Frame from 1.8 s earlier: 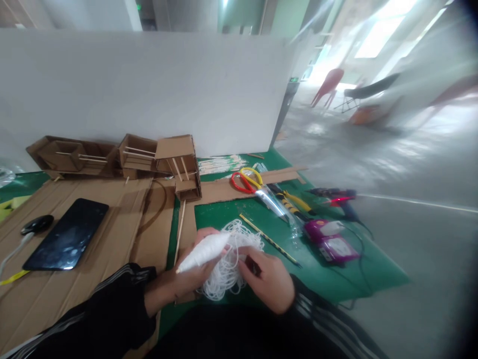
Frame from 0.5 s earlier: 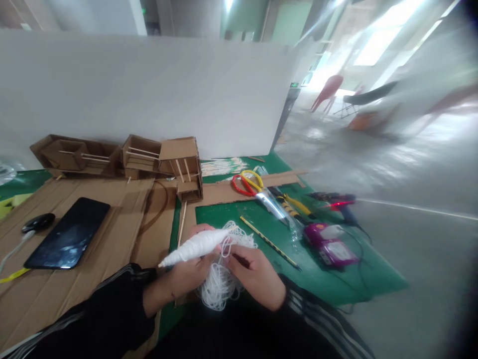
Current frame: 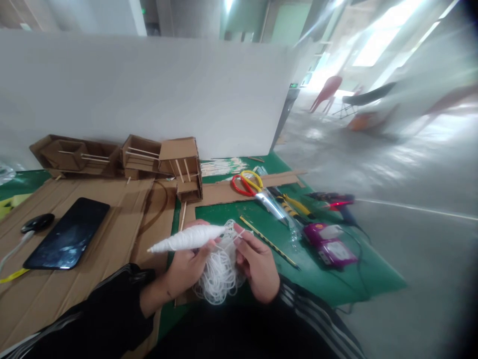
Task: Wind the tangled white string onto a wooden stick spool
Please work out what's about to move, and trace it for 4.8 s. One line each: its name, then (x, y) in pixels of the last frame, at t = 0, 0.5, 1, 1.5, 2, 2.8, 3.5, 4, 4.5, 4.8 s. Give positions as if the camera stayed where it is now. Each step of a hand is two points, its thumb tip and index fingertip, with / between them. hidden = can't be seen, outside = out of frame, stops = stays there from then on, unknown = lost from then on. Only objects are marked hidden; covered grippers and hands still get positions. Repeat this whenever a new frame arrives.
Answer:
wooden stick spool wound with white string: (191, 237) (199, 232) (205, 233) (242, 242) (233, 234) (220, 220) (224, 215) (219, 221) (230, 226) (228, 225)
left hand: (212, 239)/(208, 226) (213, 238)/(219, 246) (220, 245)/(222, 262) (226, 257)/(228, 253) (202, 230)/(203, 244) (218, 222)/(216, 234) (226, 231)/(224, 234) (225, 230)/(221, 233) (224, 230)/(218, 227) (221, 230)/(217, 228)
right hand: (235, 236)/(230, 227) (239, 240)/(226, 236) (231, 251)/(223, 225) (276, 249)/(269, 234) unknown

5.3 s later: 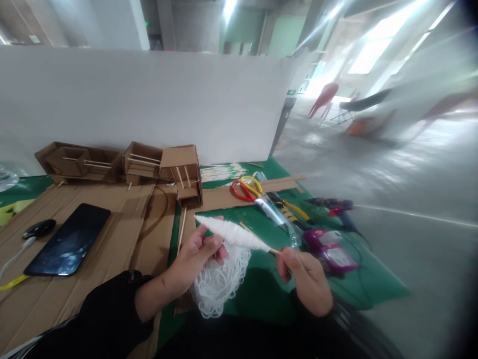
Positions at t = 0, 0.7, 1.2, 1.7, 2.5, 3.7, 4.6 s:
wooden stick spool wound with white string: (233, 233) (229, 229) (226, 236) (230, 238) (223, 233) (222, 235) (220, 248)
tangled bundle of white string: (221, 278) (221, 279) (220, 280) (222, 281) (222, 278) (221, 274) (219, 290)
left hand: (221, 236)/(222, 229) (222, 240)/(224, 222) (224, 239)/(224, 228) (226, 243)/(224, 235) (223, 239)/(219, 240) (226, 248)/(219, 231) (233, 259)/(224, 244)
right hand: (285, 248)/(282, 278) (272, 248)/(266, 248) (270, 252)/(267, 252) (281, 248)/(275, 262) (268, 254)/(262, 252) (263, 251)/(259, 249) (236, 267)/(226, 230)

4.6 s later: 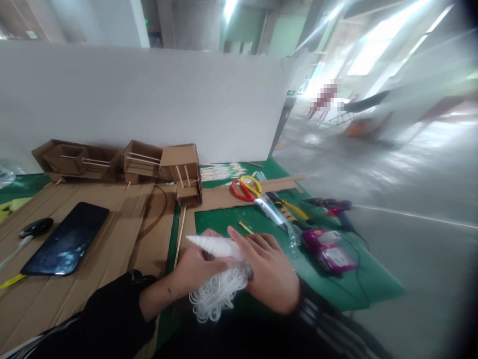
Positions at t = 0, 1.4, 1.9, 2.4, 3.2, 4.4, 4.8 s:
tangled bundle of white string: (218, 289) (239, 160) stops
cardboard elevator model with stick rails: (182, 175) (182, 175) (182, 175) (194, 164) (210, 188) (219, 219) (219, 217)
left hand: (232, 258)/(223, 244) (221, 244)/(221, 233) (220, 245)/(220, 233) (219, 242)/(217, 226) (170, 195)/(160, 170) (209, 185)/(209, 170) (211, 190)/(212, 172)
right hand: (235, 266)/(226, 230) (229, 154)/(228, 141) (190, 178)/(187, 134) (218, 139)/(216, 137) (251, 207)/(241, 195) (232, 236)/(228, 221) (235, 223)/(232, 220)

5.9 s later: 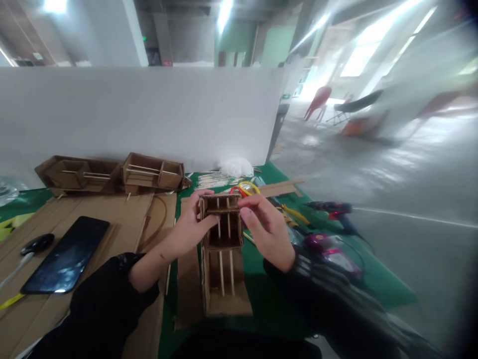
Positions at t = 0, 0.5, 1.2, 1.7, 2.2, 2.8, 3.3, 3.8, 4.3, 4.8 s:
cardboard elevator model with stick rails: (223, 251) (220, 239) (218, 227) (206, 226) (203, 229) (205, 225) (212, 218) (211, 221) (210, 223) (212, 226)
left hand: (218, 216)/(215, 194) (214, 216)/(210, 186) (202, 213)/(217, 194) (186, 197)/(188, 185) (193, 198)/(187, 180) (195, 203)/(186, 177) (193, 204)/(186, 189) (199, 216)/(211, 196) (202, 204)/(209, 198) (193, 199)/(197, 194)
right hand: (243, 208)/(239, 208) (231, 249)/(231, 247) (225, 244)/(223, 251) (229, 238)/(231, 238) (224, 248)/(222, 239) (228, 245)/(223, 226) (232, 240)/(231, 220) (233, 243)/(229, 221) (230, 246)/(227, 222) (239, 241)/(229, 221)

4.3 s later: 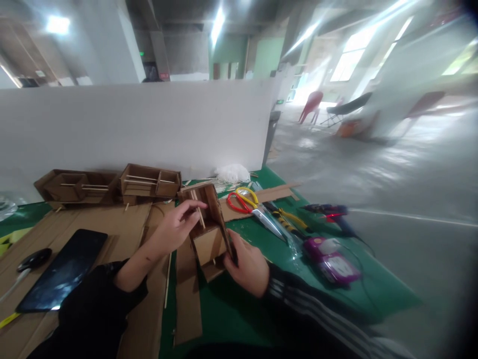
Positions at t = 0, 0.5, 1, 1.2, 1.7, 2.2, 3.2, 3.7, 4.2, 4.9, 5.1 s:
cardboard elevator model with stick rails: (207, 231) (209, 234) (238, 245) (235, 246) (228, 249) (233, 246) (232, 247) (236, 248) (244, 242) (225, 236) (224, 232)
left hand: (198, 212)/(205, 206) (188, 208)/(193, 203) (199, 256)/(204, 241) (203, 252)/(204, 255) (203, 261)/(205, 247) (203, 254)/(204, 238) (201, 248)/(199, 233) (202, 251)/(198, 237) (218, 297)/(211, 251) (231, 255)/(202, 213) (233, 243)/(200, 204)
right hand: (228, 254)/(224, 230) (236, 248)/(225, 228) (254, 219)/(247, 217) (247, 218)/(241, 217) (250, 257)/(241, 235) (268, 248)/(254, 232) (274, 265)/(273, 242) (286, 248)/(283, 240) (290, 228)/(278, 211) (235, 197)/(231, 186) (229, 202)/(230, 186)

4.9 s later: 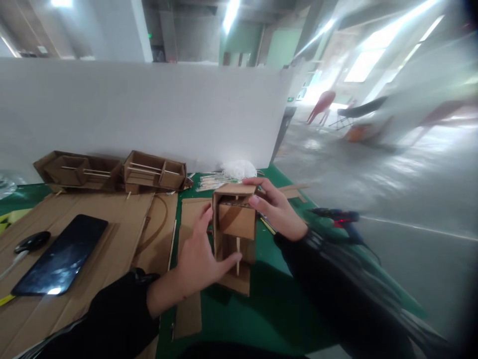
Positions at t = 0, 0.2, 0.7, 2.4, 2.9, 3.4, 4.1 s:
cardboard elevator model with stick rails: (235, 235) (232, 230) (229, 231) (222, 231) stops
left hand: (237, 254)/(209, 208) (239, 241)/(208, 198) (235, 235)/(196, 195) (216, 251)/(220, 247) (212, 254)/(216, 243) stops
right hand: (249, 195)/(243, 183) (242, 199)/(243, 182) (228, 215)/(241, 187) unknown

